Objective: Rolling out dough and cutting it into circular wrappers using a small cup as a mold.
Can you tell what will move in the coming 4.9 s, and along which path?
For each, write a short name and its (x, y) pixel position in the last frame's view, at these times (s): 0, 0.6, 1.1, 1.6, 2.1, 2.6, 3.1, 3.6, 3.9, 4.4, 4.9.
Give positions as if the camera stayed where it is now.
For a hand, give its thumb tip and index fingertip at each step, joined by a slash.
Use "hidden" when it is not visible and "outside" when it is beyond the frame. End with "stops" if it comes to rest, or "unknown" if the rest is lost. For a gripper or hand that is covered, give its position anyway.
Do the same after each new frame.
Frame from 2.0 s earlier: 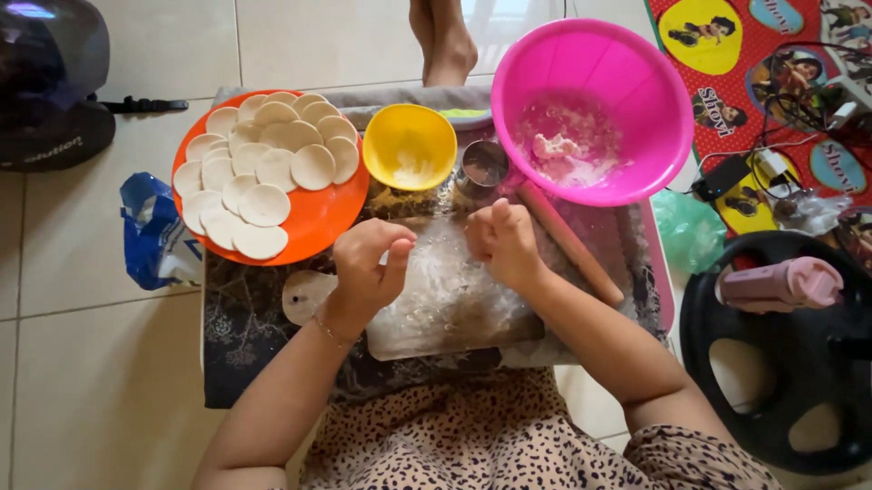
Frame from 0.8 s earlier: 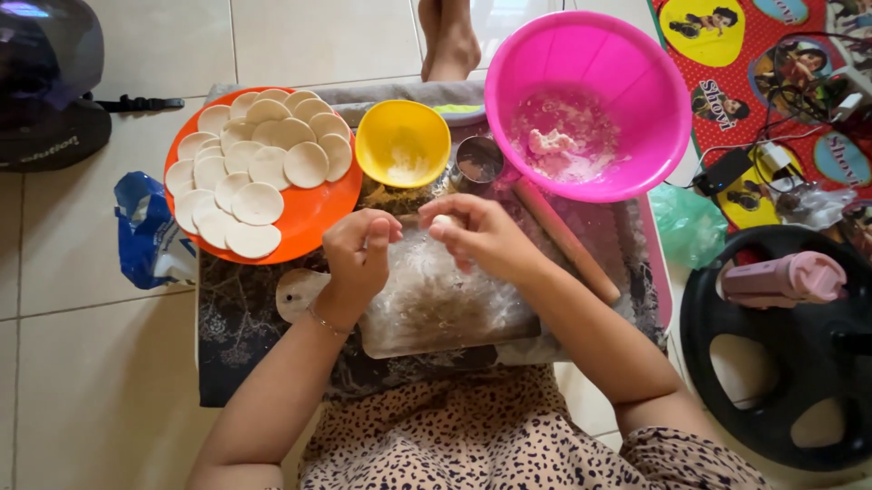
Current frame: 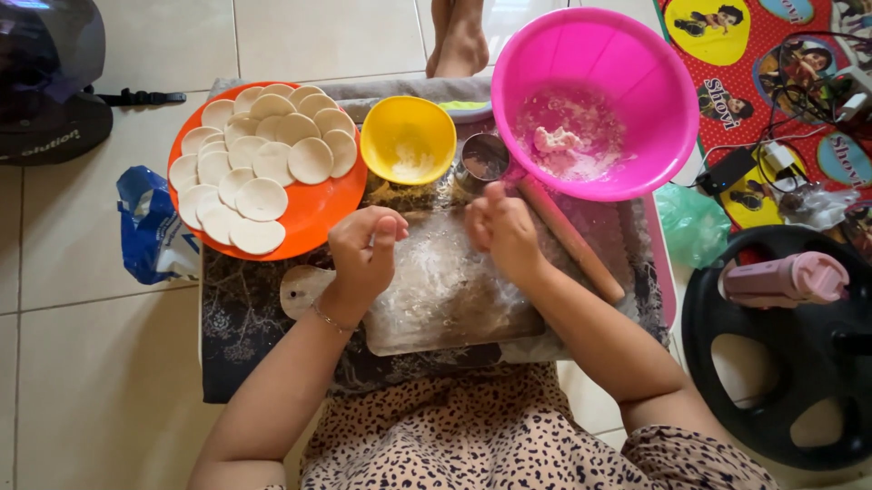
right hand: (507, 182)/(488, 246) (449, 209)/(440, 211) (446, 213)/(462, 234) (455, 209)/(470, 243) (434, 234)/(461, 255) (462, 208)/(450, 223) (497, 184)/(487, 242) (448, 238)/(451, 230) (461, 205)/(473, 256) (462, 201)/(461, 222) (449, 227)/(443, 224)

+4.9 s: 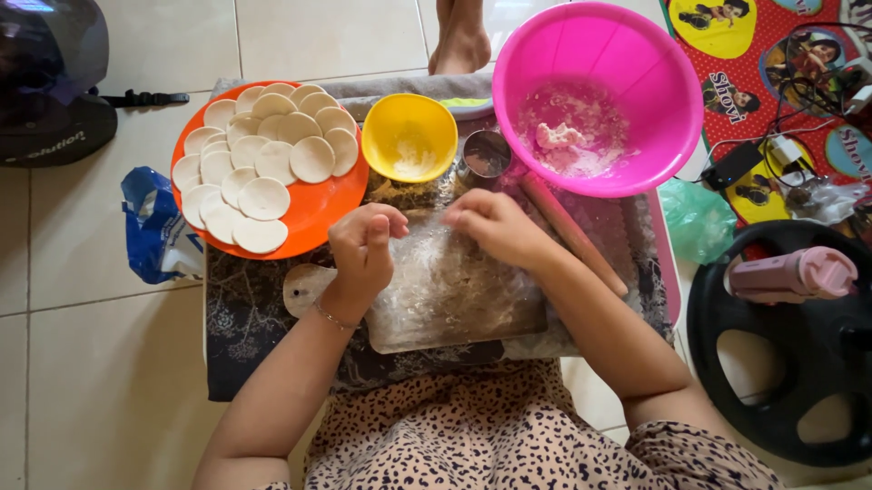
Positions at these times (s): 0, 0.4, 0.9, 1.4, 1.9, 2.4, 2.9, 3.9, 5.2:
small yellow bowl: (410, 137) (410, 137) (410, 137) (410, 137) (410, 137) (410, 137) (410, 137) (417, 169) (410, 247)
left hand: (379, 216)/(407, 227) (378, 218)/(408, 226) (378, 218)/(408, 228) (379, 218)/(408, 228) (378, 216)/(407, 228) (380, 217)/(411, 229) (378, 215)/(406, 229) (377, 127)/(375, 120) (245, 250)/(265, 239)
right hand: (450, 221)/(444, 218) (494, 171)/(492, 231) (461, 201)/(459, 217) (448, 234)/(432, 216) (487, 178)/(489, 242) (462, 195)/(467, 232) (458, 186)/(453, 204) (480, 189)/(486, 164) (453, 246)/(444, 212)

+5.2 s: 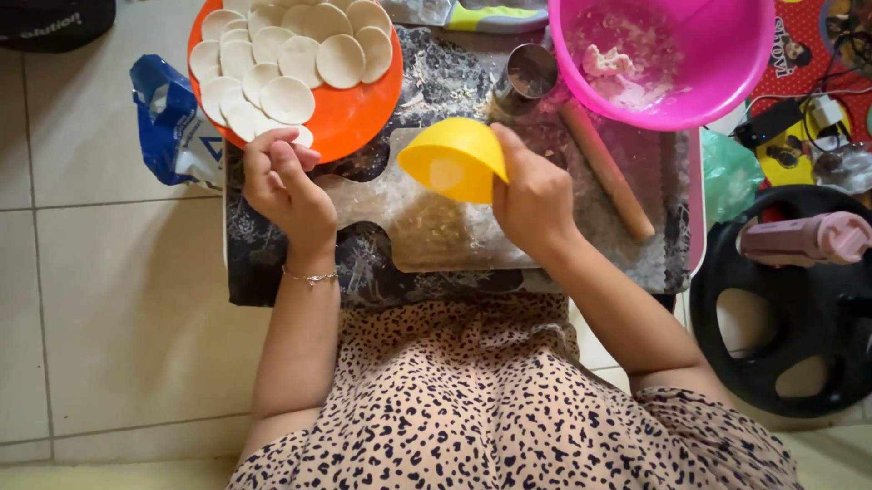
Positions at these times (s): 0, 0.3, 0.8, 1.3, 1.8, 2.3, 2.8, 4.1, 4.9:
small yellow bowl: (454, 161) (509, 154) (558, 173) (470, 81) (451, 66) stops
wooden rolling pin: (608, 170) (608, 170) (608, 170) (608, 170) (608, 170) (608, 170) (600, 154) (527, 178) (623, 163)
left hand: (276, 141)/(296, 132) (279, 142)/(301, 133) (279, 140)/(306, 134) (279, 143)/(302, 136) (288, 138)/(314, 134) (453, 132)/(484, 151) (405, 148)/(416, 136) (304, 159)/(358, 169) (312, 163)/(361, 169)
right hand: (495, 167)/(492, 126) (547, 159)/(557, 123) (599, 184)/(604, 148) (503, 97)/(491, 100) (501, 132)/(497, 135) (493, 122)/(499, 126) (600, 200)/(624, 168) (555, 209)/(547, 184) (414, 280)/(442, 196)

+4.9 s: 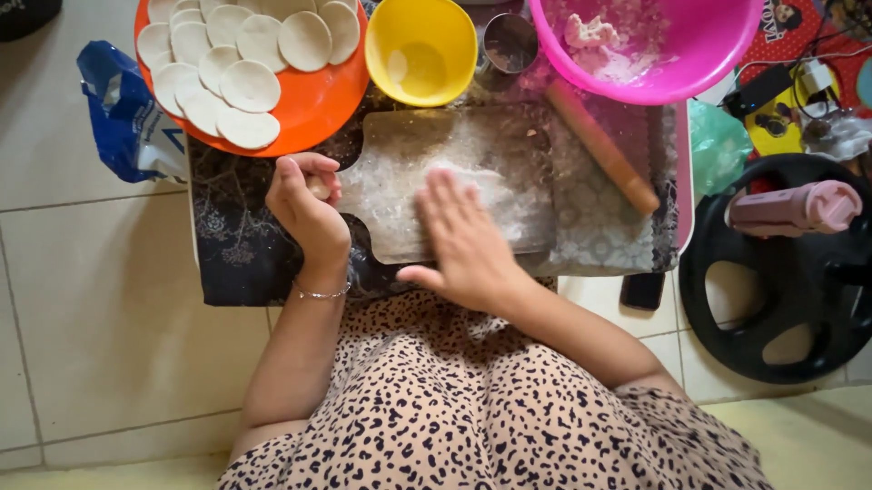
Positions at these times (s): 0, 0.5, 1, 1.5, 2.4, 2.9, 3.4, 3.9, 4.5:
left hand: (279, 162)/(334, 166) (280, 162)/(335, 168) (275, 164)/(332, 168) (276, 165)/(331, 169) (270, 163)/(331, 178) (279, 154)/(340, 175) (431, 108)/(472, 113) (430, 105)/(429, 81) (400, 114)/(409, 89)
right hand: (396, 277)/(421, 189) (458, 245)/(491, 162) (388, 233)/(409, 145) (415, 228)/(441, 147) (391, 275)/(384, 191) (492, 263)/(496, 202) (458, 166)/(464, 139) (507, 99)/(505, 137) (491, 127)/(489, 128)

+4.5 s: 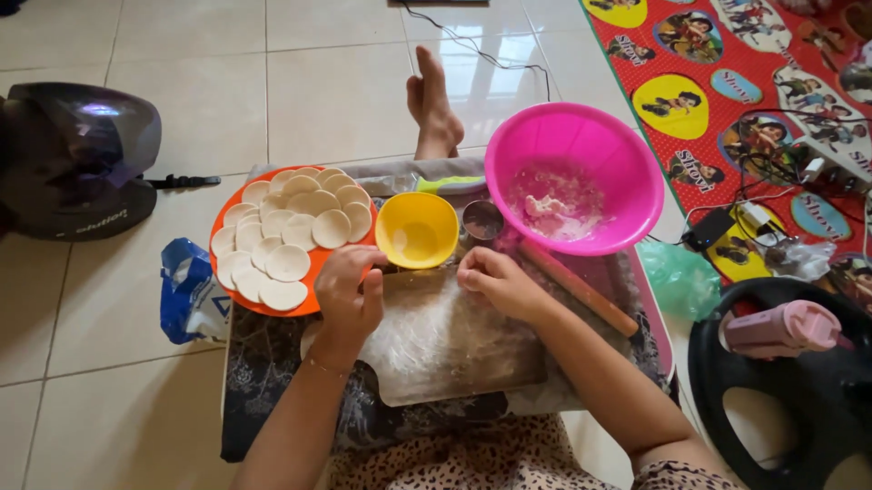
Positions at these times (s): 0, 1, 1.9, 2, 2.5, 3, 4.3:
left hand: (380, 275)/(388, 257) (363, 276)/(381, 261) (360, 271)/(381, 261) (360, 272)/(380, 262) (360, 267)/(380, 261) (354, 261)/(378, 260) (351, 257)/(375, 258)
right hand: (461, 275)/(461, 276) (459, 270)/(481, 274) (462, 268)/(454, 249) (463, 268)/(459, 253) (458, 265)/(475, 286) (476, 254)/(485, 285) (472, 244)/(472, 271)

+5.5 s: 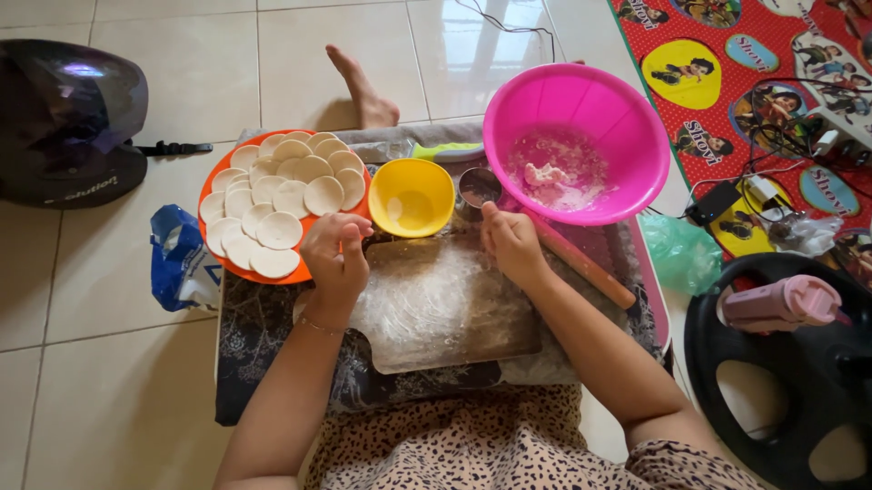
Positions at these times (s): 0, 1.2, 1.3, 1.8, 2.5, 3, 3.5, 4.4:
right hand: (494, 202)/(492, 251) (464, 225)/(466, 244) (463, 228)/(477, 263) (452, 258)/(452, 238) (458, 239)/(484, 255) (452, 235)/(476, 244) (471, 221)/(478, 240) (455, 235)/(478, 238)

